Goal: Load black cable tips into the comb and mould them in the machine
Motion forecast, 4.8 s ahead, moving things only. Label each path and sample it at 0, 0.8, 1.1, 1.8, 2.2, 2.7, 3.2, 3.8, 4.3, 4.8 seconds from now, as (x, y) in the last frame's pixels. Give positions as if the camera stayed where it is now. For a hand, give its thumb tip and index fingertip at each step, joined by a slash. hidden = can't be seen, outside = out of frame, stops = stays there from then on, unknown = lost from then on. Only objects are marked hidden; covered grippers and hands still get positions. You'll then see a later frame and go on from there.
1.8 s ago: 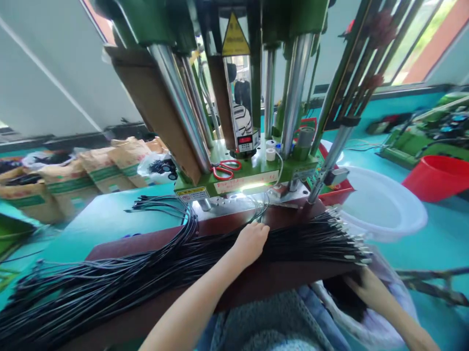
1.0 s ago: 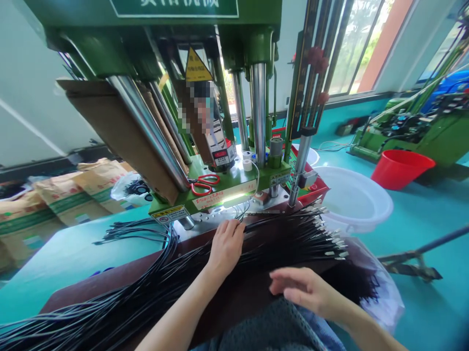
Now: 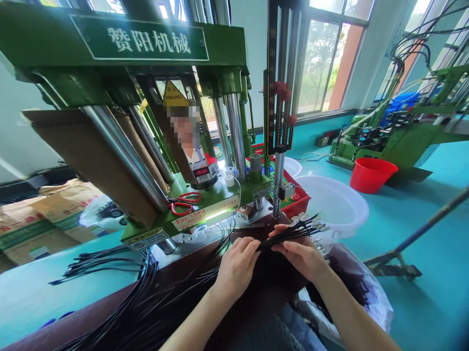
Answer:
bunch of black cables with metal tips: (270, 242) (252, 218) (258, 228) (265, 234) (273, 253) (278, 258) (276, 258) (302, 241) (305, 244) (296, 290)
left hand: (256, 250)/(261, 245) (240, 231)/(243, 234) (249, 239)/(249, 241) (250, 249)/(249, 258) (260, 269)/(260, 276) (254, 254)/(251, 257) (256, 266)/(254, 281) (316, 251)/(313, 261) (312, 254)/(311, 263) (307, 280)/(316, 297)
right hand: (285, 243)/(278, 228) (273, 245)/(279, 272) (271, 230)/(264, 226) (293, 217)/(288, 222) (289, 226)/(280, 227) (297, 238)/(287, 238) (298, 234)/(289, 224) (302, 236)/(285, 222) (322, 227)/(303, 213) (300, 263)/(282, 252)

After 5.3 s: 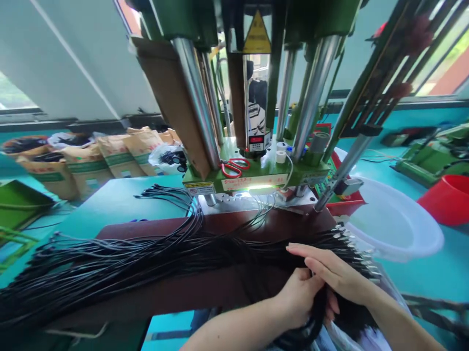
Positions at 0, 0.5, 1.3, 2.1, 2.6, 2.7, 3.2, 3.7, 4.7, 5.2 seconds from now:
bunch of black cables with metal tips: (315, 307) (275, 281) (287, 286) (280, 284) (285, 292) (287, 292) (286, 293) (287, 288) (285, 286) (284, 279)
metal comb bar: (290, 210) (285, 206) (312, 232) (310, 234) (306, 231) (306, 231) (302, 235) (305, 232) stops
left hand: (326, 266)/(334, 297) (285, 238)/(286, 248) (319, 262)/(311, 266) (297, 241)/(298, 248) (314, 255)/(308, 267) (313, 254)/(308, 267) (307, 247)/(303, 260) (310, 246)/(299, 252) (302, 241)/(298, 251) (283, 228)/(281, 233)
right hand: (306, 260)/(288, 251) (297, 213)/(291, 205) (328, 253)/(317, 241) (323, 256)/(316, 242) (324, 257)/(314, 244) (324, 257)/(314, 243) (319, 261)/(310, 246) (323, 257)/(313, 245) (323, 259)/(313, 247) (323, 262)/(313, 248)

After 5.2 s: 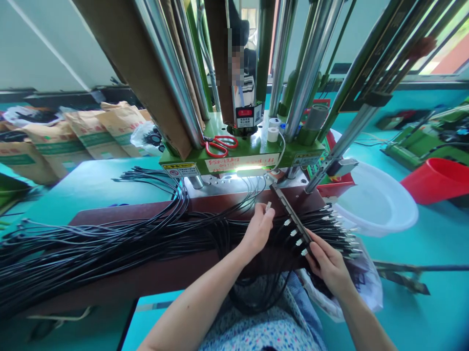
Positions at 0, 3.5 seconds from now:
bunch of black cables with metal tips: (271, 258) (277, 230)
bunch of black cables with moulded ends: (251, 198) (254, 187)
left hand: (272, 211)/(270, 215) (253, 175)/(257, 174)
right hand: (310, 243)/(302, 229) (251, 162)/(252, 162)

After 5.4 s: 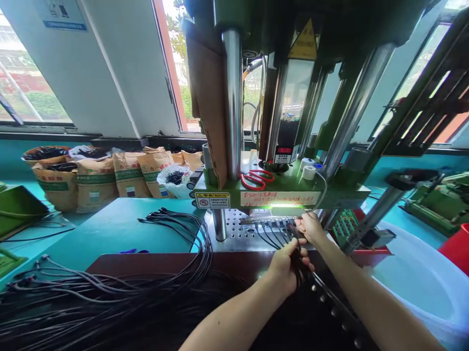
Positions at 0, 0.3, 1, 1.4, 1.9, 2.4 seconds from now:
metal comb bar: (270, 221) (268, 228) (291, 243) (290, 251) (285, 248) (285, 248)
bunch of black cables with moulded ends: (292, 252) (285, 261) (263, 249) (264, 241) stops
left hand: (296, 239)/(303, 242) (293, 257)/(299, 263) (275, 239)/(279, 239) (274, 235)/(277, 238) stops
right hand: (297, 207)/(297, 218) (297, 211)/(297, 218) (304, 234)/(303, 238) (313, 254)/(310, 254) (270, 223)/(273, 232) (268, 226)/(277, 232)

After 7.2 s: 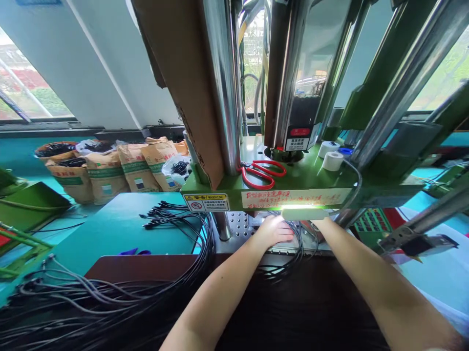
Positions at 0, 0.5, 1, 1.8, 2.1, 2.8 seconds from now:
left hand: (287, 217)/(290, 221) (264, 219)/(261, 210) (272, 212)/(270, 211) (270, 213)/(270, 213) (283, 213)/(281, 210) (279, 210)/(279, 209)

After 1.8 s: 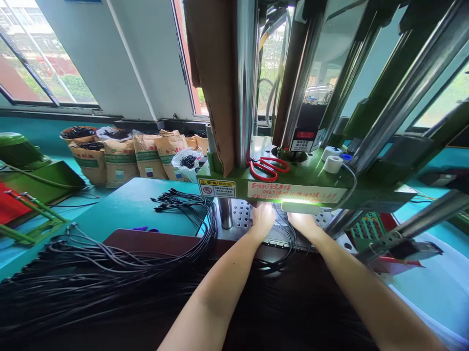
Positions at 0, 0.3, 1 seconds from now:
left hand: (270, 209)/(270, 209) (282, 210)/(280, 207) (278, 207)/(278, 207)

